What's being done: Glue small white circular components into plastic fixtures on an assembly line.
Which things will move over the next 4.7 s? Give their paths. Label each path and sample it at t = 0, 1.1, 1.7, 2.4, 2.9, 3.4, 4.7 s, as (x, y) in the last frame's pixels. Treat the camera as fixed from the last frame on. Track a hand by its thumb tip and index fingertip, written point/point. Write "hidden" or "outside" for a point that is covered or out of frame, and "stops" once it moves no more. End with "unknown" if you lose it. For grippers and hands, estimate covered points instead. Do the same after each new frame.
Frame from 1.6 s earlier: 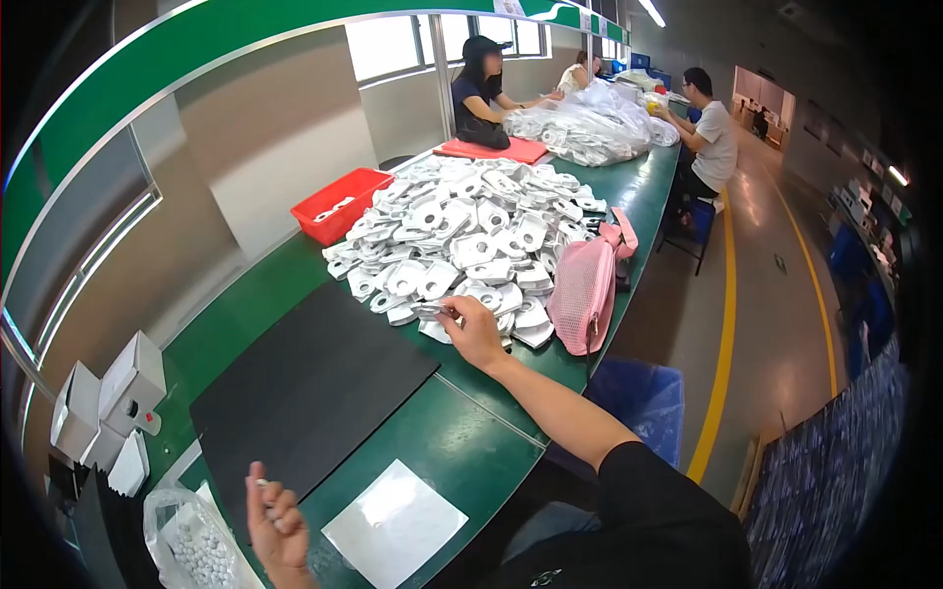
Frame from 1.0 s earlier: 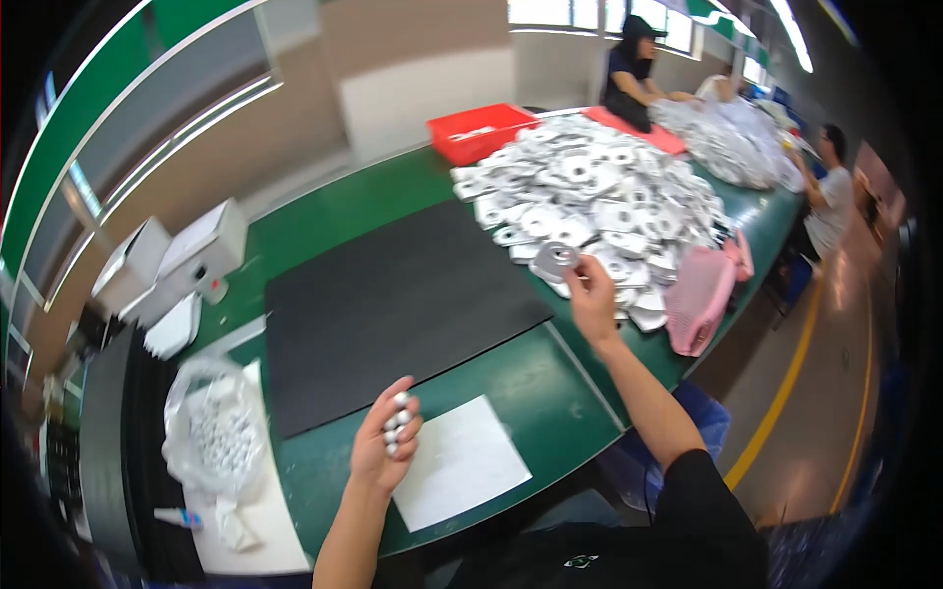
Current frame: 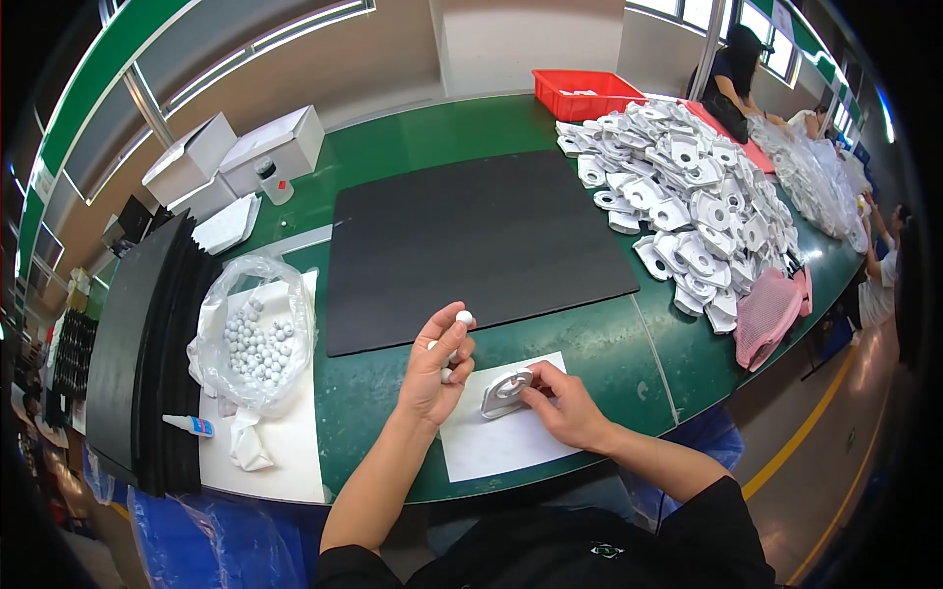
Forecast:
white plastic fixture: (505, 393) (560, 327) (558, 329) (550, 333) (384, 264) (354, 271) (352, 270)
handful of small white beads: (449, 350) (479, 357) (485, 358) (479, 365) (438, 350) (434, 347) (456, 354)
left hand: (460, 322)/(462, 308) (501, 348)/(509, 333) (509, 360)/(514, 345) (514, 364)/(501, 366) (415, 308)/(446, 318) (424, 317)/(439, 314) (459, 323)/(467, 305)
right hand: (523, 394)/(523, 384) (560, 334)/(553, 325) (558, 335)/(551, 329) (550, 337)/(540, 328) (399, 261)/(404, 242) (372, 260)/(377, 255) (638, 310)/(629, 307)

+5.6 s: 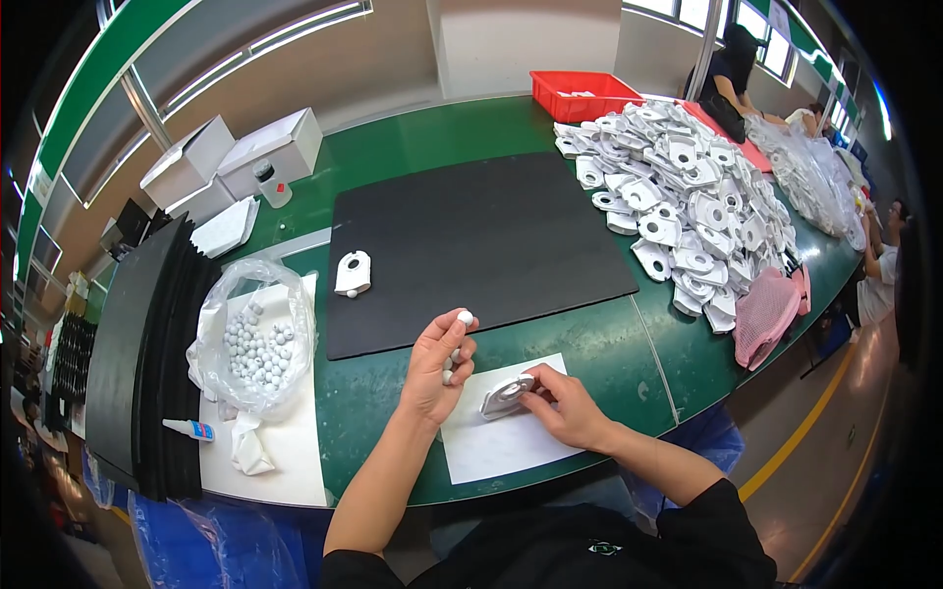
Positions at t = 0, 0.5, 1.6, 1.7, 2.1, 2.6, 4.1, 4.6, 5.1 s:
white plastic fixture: (505, 395) (510, 400) (569, 349) (570, 348) (535, 336) (393, 262) stops
white plastic fixture: hidden hidden hidden hidden hidden hidden (618, 348) (569, 381) (504, 396)
handful of small white beads: (452, 356) (460, 361) (483, 369) (483, 369) (468, 365) (439, 351) (453, 359) stops
left hand: (461, 324)/(465, 315) (469, 329)/(477, 309) (517, 367)/(515, 361) (518, 368)/(515, 362) (514, 375)/(489, 370) (420, 311)/(442, 316) (460, 334)/(465, 319) stops
right hand: (523, 400)/(523, 389) (530, 405)/(523, 394) (564, 352)/(561, 350) (563, 352)/(561, 350) (537, 341)/(526, 330) (404, 253)/(410, 243) (621, 366)/(624, 344) (574, 396)/(574, 373) (525, 392)/(518, 386)

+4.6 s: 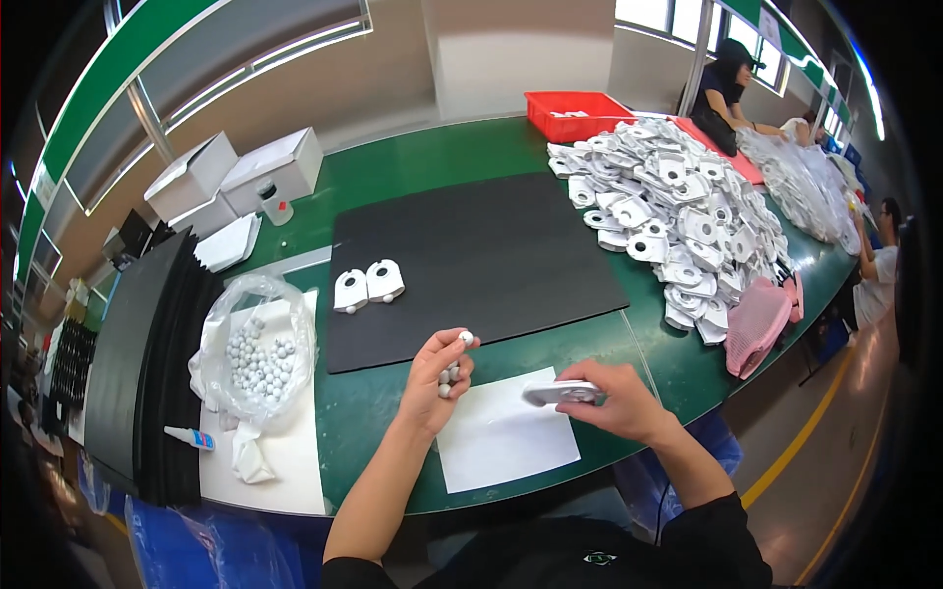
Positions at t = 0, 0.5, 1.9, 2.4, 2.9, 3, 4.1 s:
white plastic fixture: (561, 393) (499, 408) (556, 371) (541, 367) (547, 343) (547, 345) (444, 362)
handful of small white beads: (449, 374) (450, 374) (468, 380) (469, 365) (472, 373) (472, 373) hidden
left hand: (460, 341)/(464, 338) (462, 345)/(461, 336) (478, 348)/(492, 343) (491, 358)/(493, 346) (502, 373)/(498, 365) (503, 376)/(497, 370) (255, 434)/(248, 434)
right hand: (567, 407)/(566, 386) (520, 405)/(513, 400) (554, 382)/(563, 368) (547, 374)/(553, 361) (545, 349)/(543, 345) (543, 351)/(542, 346) (476, 351)/(465, 334)

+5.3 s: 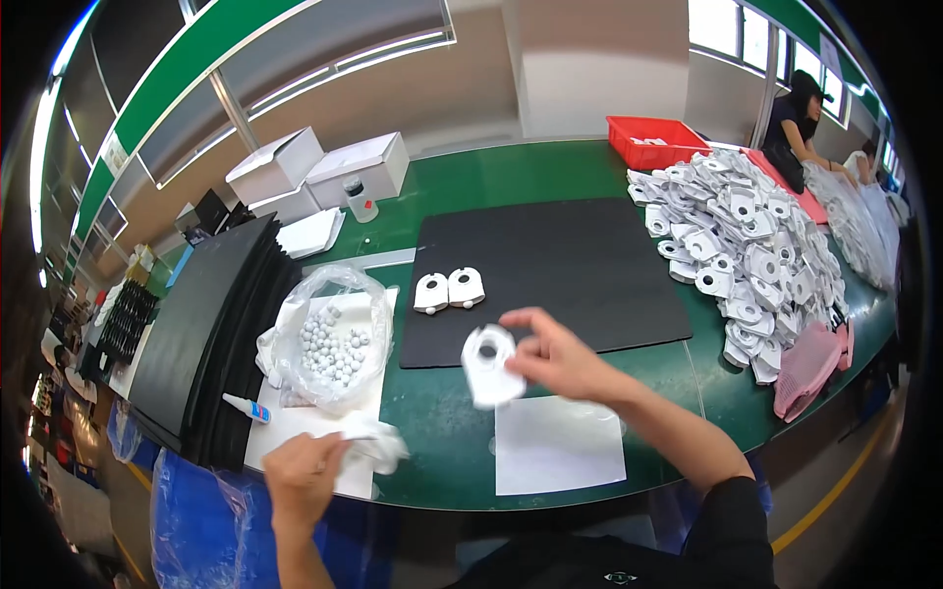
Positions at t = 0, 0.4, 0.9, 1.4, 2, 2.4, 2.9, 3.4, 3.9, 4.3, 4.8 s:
white plastic fixture: (492, 365) (509, 280) (501, 280) stops
white plastic fixture: hidden hidden hidden (720, 372) (644, 392) (561, 418) (562, 418) (596, 404) (601, 400) (611, 383) (613, 364)
handful of small white beads: hidden hidden (394, 444) (529, 395) (528, 401) (516, 395) (514, 396) (519, 399) (523, 402) (529, 402) (529, 392)
crumpled white tissue: (371, 443) (329, 434) (320, 444) stops
left hand: (344, 448)/(341, 443) (325, 437)/(322, 436) (414, 415)/(421, 398) (550, 361)/(558, 367) (551, 371)/(553, 359) (531, 355)/(538, 353) (535, 357)/(540, 349) (539, 360)/(548, 353) (552, 372)/(557, 360) (555, 375)/(560, 362) (570, 394)/(570, 373)
right hand: (513, 359)/(507, 328) (519, 272)/(522, 266) (653, 331)/(655, 313) (721, 398)/(732, 396) (662, 404)/(662, 393) (576, 423)/(574, 417) (577, 424)/(575, 415) (591, 413)/(588, 407) (613, 409)/(618, 402) (613, 390)/(621, 379) (612, 370)/(610, 366)

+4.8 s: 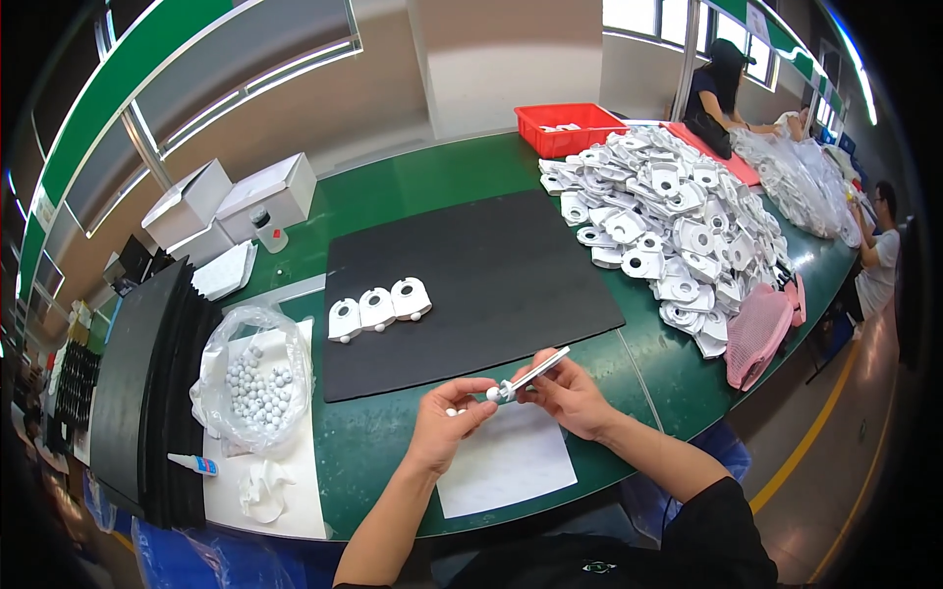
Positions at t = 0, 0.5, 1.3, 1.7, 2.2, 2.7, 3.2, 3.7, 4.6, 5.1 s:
white plastic fixture: (536, 371) (522, 382) (447, 289) stops
white plastic fixture: hidden hidden hidden (620, 228) (573, 337) (494, 433) (493, 434) (514, 417) (523, 408) (539, 369)
handful of small white beads: (454, 411) (442, 407) (426, 402) (432, 402) (436, 404) (434, 407) (436, 409) (440, 414) hidden hidden
left hand: (497, 407)/(494, 384) (513, 427)/(502, 407) (431, 379)/(433, 358) (441, 387)/(438, 362) (423, 359)/(448, 367) (436, 365)/(443, 353) (437, 366)/(442, 361) (443, 368)/(451, 358) (479, 389)/(482, 376) (496, 402)/(492, 386)
right hand: (539, 374)/(537, 371) (532, 391)/(517, 376) (476, 270)/(477, 262) (617, 248)/(623, 221) (583, 333)/(586, 325) (512, 434)/(507, 423) (512, 436)/(507, 424) (518, 426)/(515, 416) (542, 411)/(544, 407) (539, 377)/(536, 371)

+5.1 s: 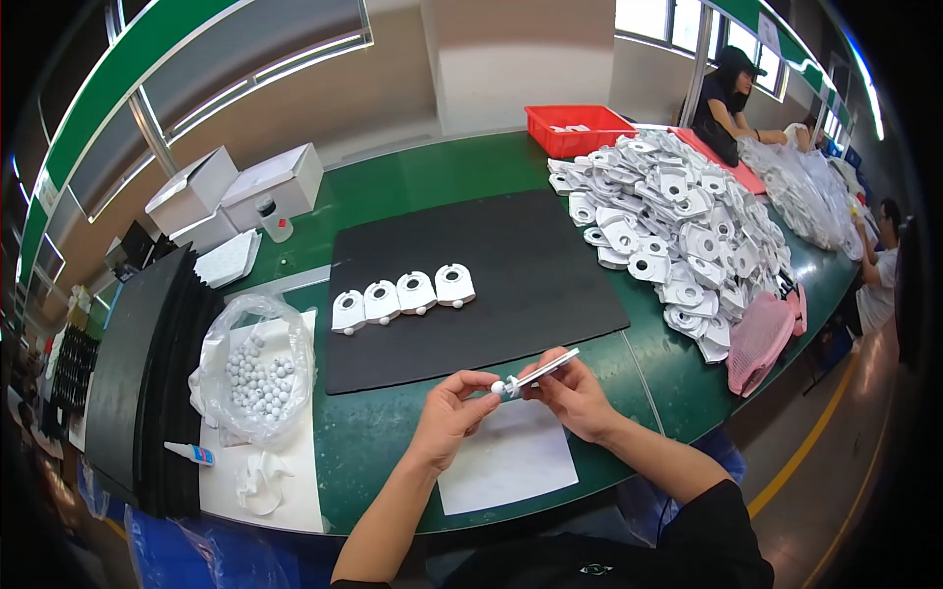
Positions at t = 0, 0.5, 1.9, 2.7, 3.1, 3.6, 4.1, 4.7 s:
white plastic fixture: (544, 368) (529, 378) (489, 279) stops
white plastic fixture: hidden hidden (628, 228) (540, 403) (492, 430) (492, 435) (490, 450) (540, 411)
left hand: (500, 400)/(496, 384) (519, 420)/(503, 385) (450, 377)/(450, 352) (421, 351)/(444, 359) (418, 352)/(440, 367) unknown
right hand: (544, 376)/(541, 370) (541, 387)/(527, 371) (625, 237)/(627, 224) (550, 412)/(547, 397) (510, 432)/(503, 424) (510, 434)/(505, 427) (511, 445)/(499, 440) (540, 418)/(547, 403)

